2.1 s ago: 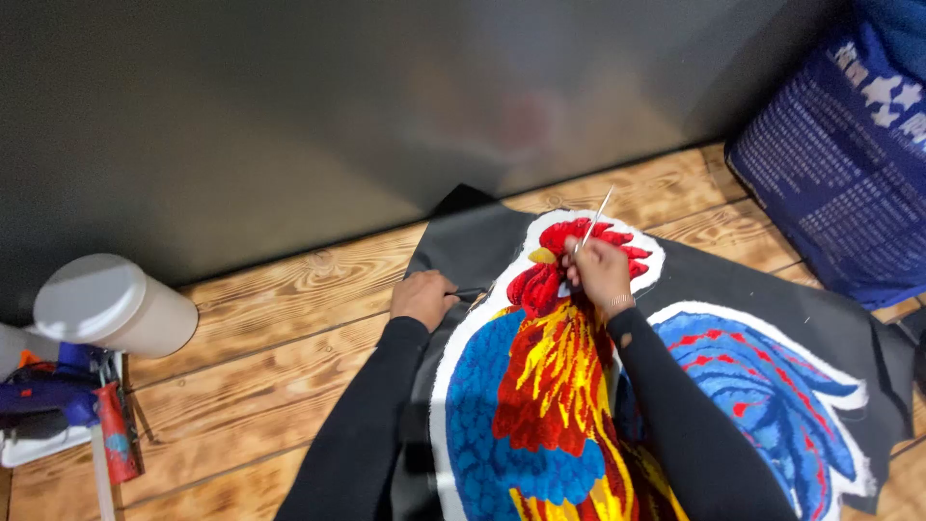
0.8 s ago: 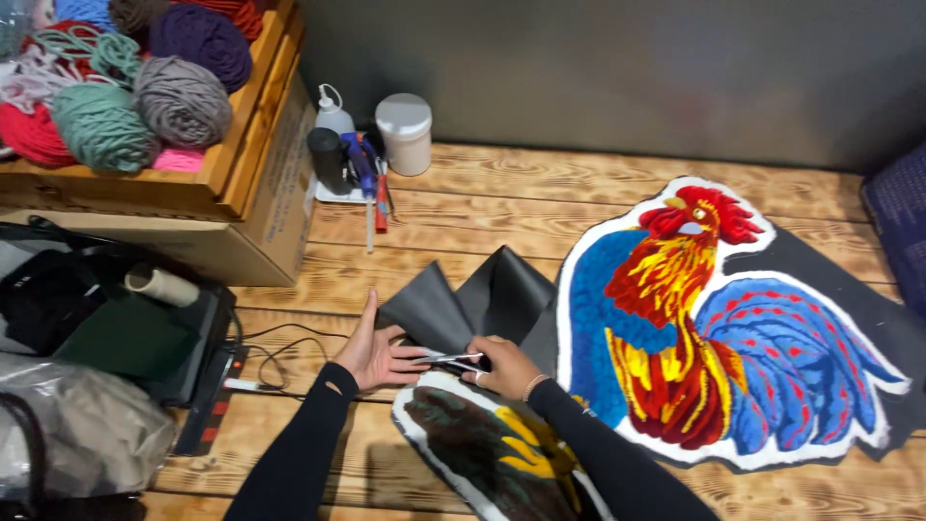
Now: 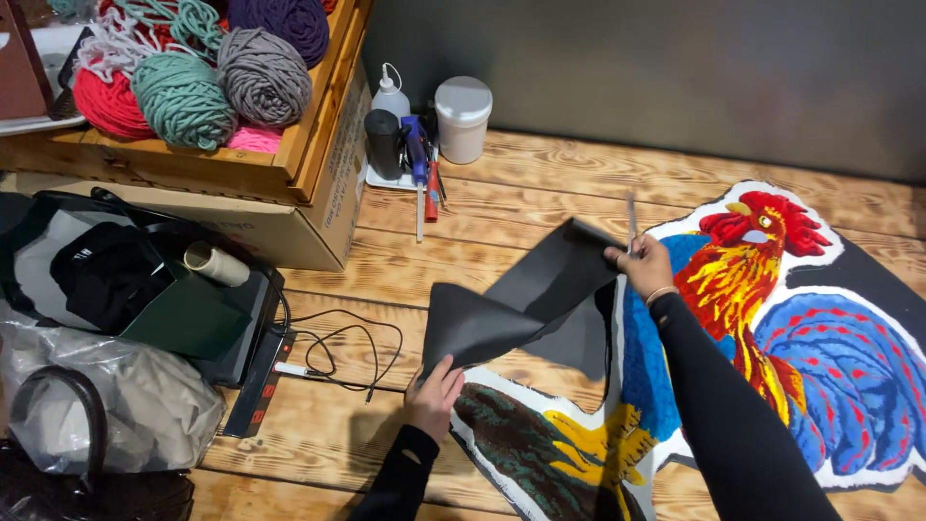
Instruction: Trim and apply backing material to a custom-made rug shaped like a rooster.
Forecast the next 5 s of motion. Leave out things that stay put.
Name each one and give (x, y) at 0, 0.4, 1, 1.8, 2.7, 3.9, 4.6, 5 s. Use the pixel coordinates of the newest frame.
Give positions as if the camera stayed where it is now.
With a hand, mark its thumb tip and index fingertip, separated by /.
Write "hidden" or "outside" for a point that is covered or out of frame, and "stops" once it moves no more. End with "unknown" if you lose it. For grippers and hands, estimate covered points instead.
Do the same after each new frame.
black backing fabric offcut: (532, 304) (585, 257) (679, 254) (656, 321) (613, 400) outside outside outside
silver metal scissors: (632, 237) (726, 177) (857, 175) (867, 216) (727, 420) outside outside outside
left hand: (440, 371)/(445, 358) (481, 355)/(471, 347) (634, 286)/(622, 259) (591, 370)/(598, 353) (611, 336)/(631, 338) outside outside outside
right hand: (605, 253)/(634, 254) (682, 197)/(710, 209) (781, 225)/(851, 215) (783, 261)/(848, 264) (665, 442)/(726, 388) outside outside outside

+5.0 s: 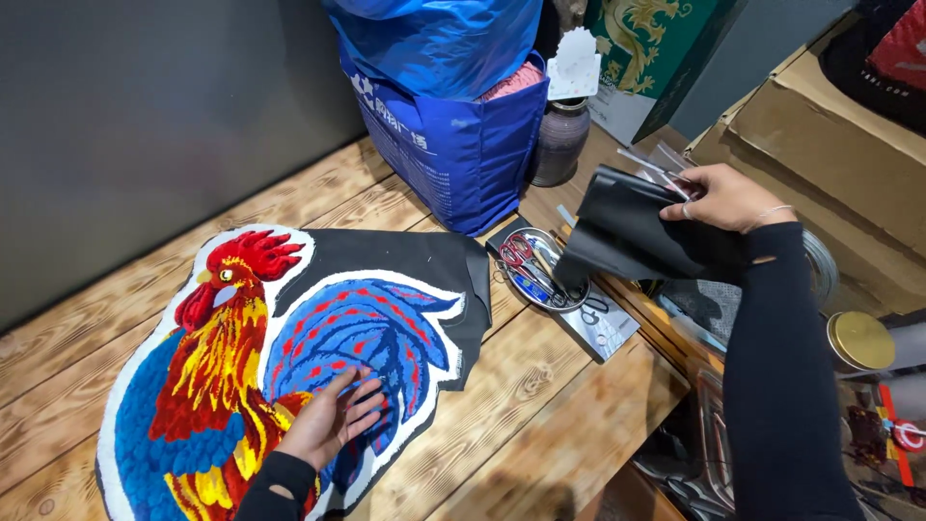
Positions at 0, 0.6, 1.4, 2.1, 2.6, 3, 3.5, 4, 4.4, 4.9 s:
rooster-shaped tufted rug with black backing: (243, 408) (243, 408) (259, 414) (237, 449) (212, 468) (214, 457) (220, 460) (211, 457) stops
black backing fabric offcut: (644, 232) (626, 227) (664, 237) stops
silver metal scissors: (666, 178) (626, 201) (369, 418) (270, 516) (319, 506) (381, 508) outside outside outside outside
left hand: (349, 368)/(368, 375) (312, 406)/(331, 408) outside outside outside outside outside outside outside/(361, 483) outside/(431, 498)
right hand: (663, 217)/(669, 198) (614, 234)/(648, 221) (366, 448)/(382, 444) outside outside outside outside outside outside outside

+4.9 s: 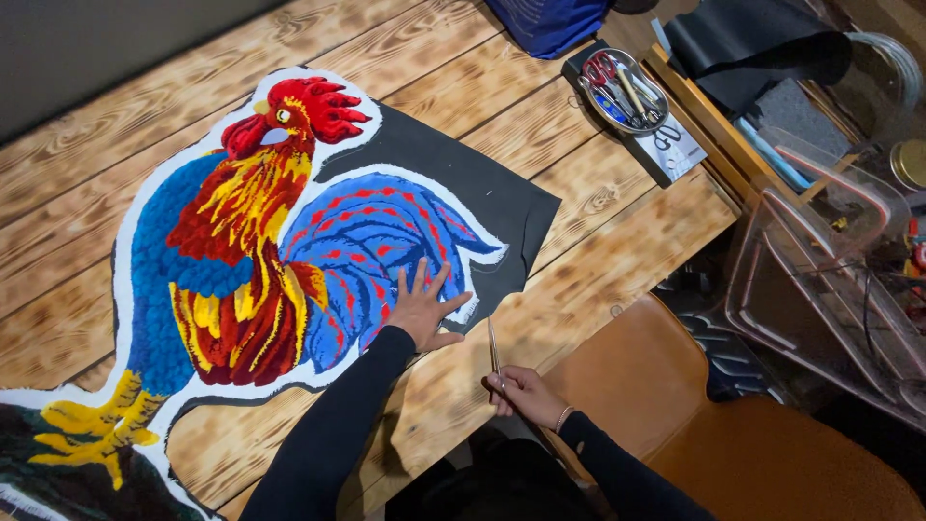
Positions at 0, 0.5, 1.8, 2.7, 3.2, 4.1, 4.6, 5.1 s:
silver metal scissors: (495, 362) (477, 374) (442, 374) (432, 358) (435, 359) (444, 356) (458, 345) (468, 336)
left hand: (463, 341)/(470, 294) (465, 324)/(461, 324) (445, 337)/(445, 334) (444, 324)/(467, 302) (446, 341)/(452, 330) (447, 336)/(446, 334) stops
right hand: (493, 377)/(491, 392) (475, 387)/(469, 403) (429, 385)/(420, 395) (424, 360)/(412, 371) (429, 362)/(415, 365) (431, 357)/(423, 369) (448, 353)/(439, 370) (456, 347)/(449, 363)

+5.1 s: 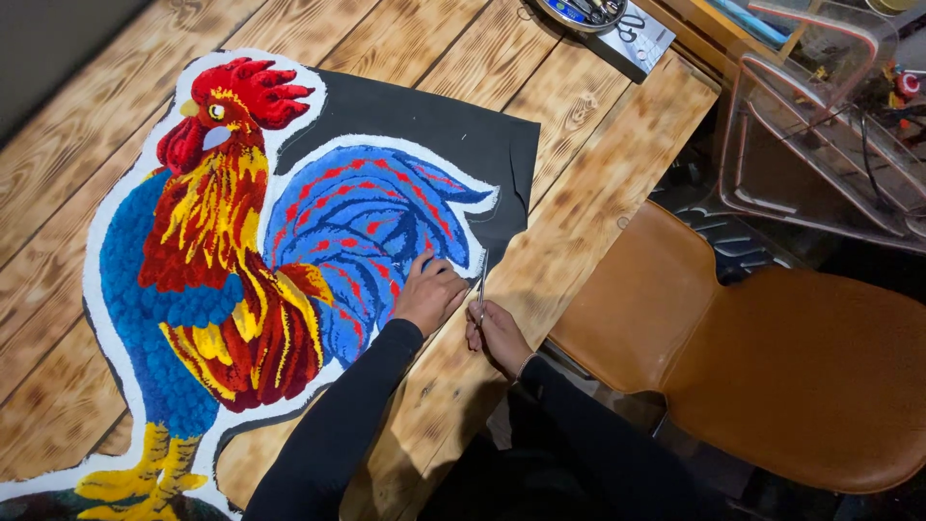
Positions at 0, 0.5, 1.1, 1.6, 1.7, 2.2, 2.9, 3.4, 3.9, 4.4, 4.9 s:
silver metal scissors: (482, 289) (487, 281) (496, 259) (496, 253) (497, 251) (495, 247) (490, 248) (483, 255) (471, 266) stops
left hand: (462, 293)/(463, 290) (461, 291)/(462, 287) (461, 286)/(461, 282) (462, 283)/(461, 279) (463, 282)/(462, 278) (465, 281)/(463, 276) (465, 279)/(464, 275) (456, 274)/(451, 270) (452, 276)/(447, 270) stops
right hand: (473, 304)/(470, 321) (484, 292)/(480, 310) (500, 274)/(501, 294) (503, 267)/(508, 286) (503, 265)/(506, 283) (500, 261)/(510, 278) (489, 257)/(498, 273) (474, 263)/(481, 277) (462, 267)/(467, 283) (461, 268)/(458, 281) (457, 266)/(458, 279)

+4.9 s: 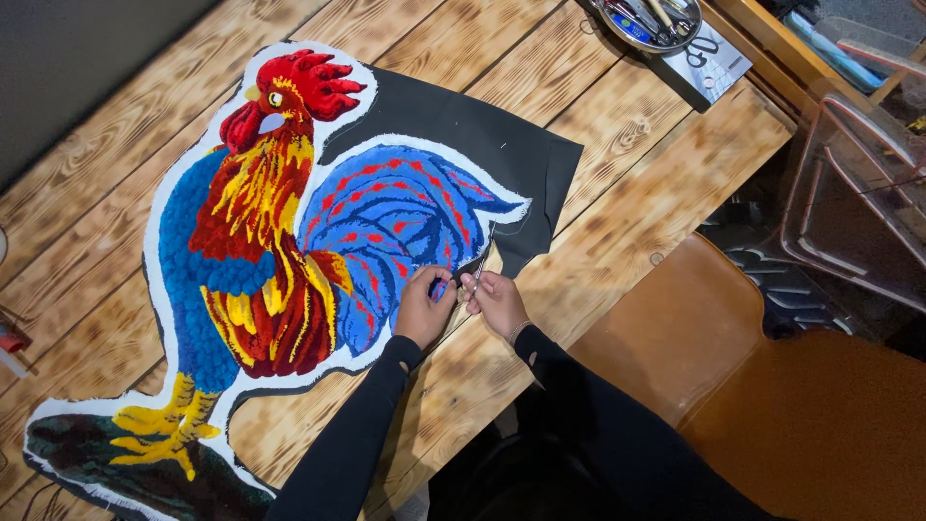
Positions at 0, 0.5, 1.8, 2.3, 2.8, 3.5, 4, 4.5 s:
silver metal scissors: (477, 278) (493, 289) (562, 230) (559, 227) (560, 223) stops
left hand: (452, 284)/(448, 278) (459, 286)/(451, 281) (508, 232)/(494, 233) (504, 231)/(499, 236) (499, 232)/(499, 237) (505, 237)/(496, 244) (506, 236)/(499, 241) (510, 230)/(511, 238)
right hand: (465, 278)/(465, 290) (484, 294)/(489, 314) (575, 245)/(581, 256) (570, 235)/(588, 244) (574, 241)/(598, 231) (565, 220)/(583, 229) (563, 223)/(577, 234) (565, 218)/(576, 236)

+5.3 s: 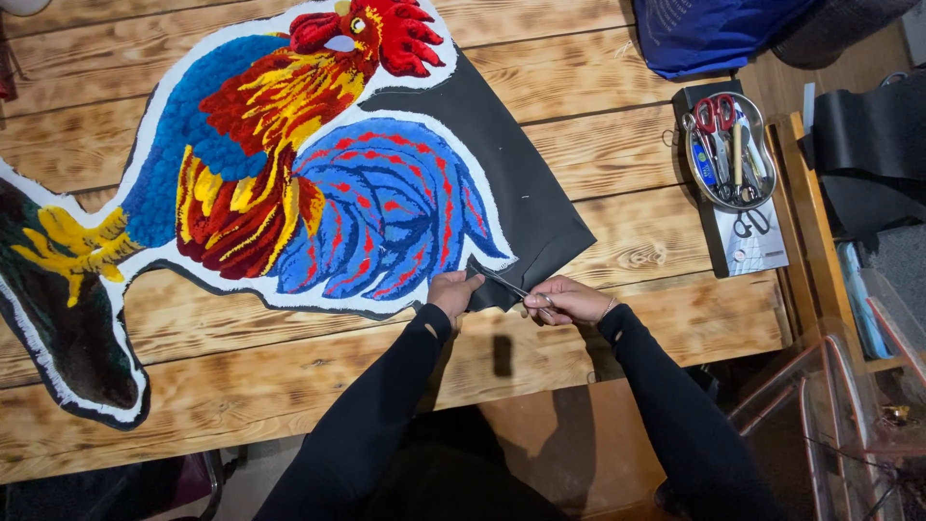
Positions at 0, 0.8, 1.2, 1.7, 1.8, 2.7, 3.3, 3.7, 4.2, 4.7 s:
silver metal scissors: (522, 292) (522, 289) (520, 289) (520, 281) (520, 280) (521, 265) (515, 263) (511, 253) (507, 253) (504, 278)
left hand: (483, 276)/(484, 279) (486, 273)/(487, 274) (487, 273)/(488, 270) (488, 273)/(490, 269) (489, 273)/(488, 269) (490, 274)/(492, 271) (489, 272)/(479, 269) (489, 273)/(479, 270) (489, 275)/(482, 270) (471, 289)/(464, 281)
right hand: (528, 297)/(530, 319) (528, 297)/(528, 315) (523, 303)/(525, 314) (525, 297)/(532, 306) (524, 291)/(534, 302) (528, 276)/(546, 282) (517, 273)/(537, 281) (519, 270)/(545, 260) (518, 271)/(537, 258) (496, 288)/(492, 308)

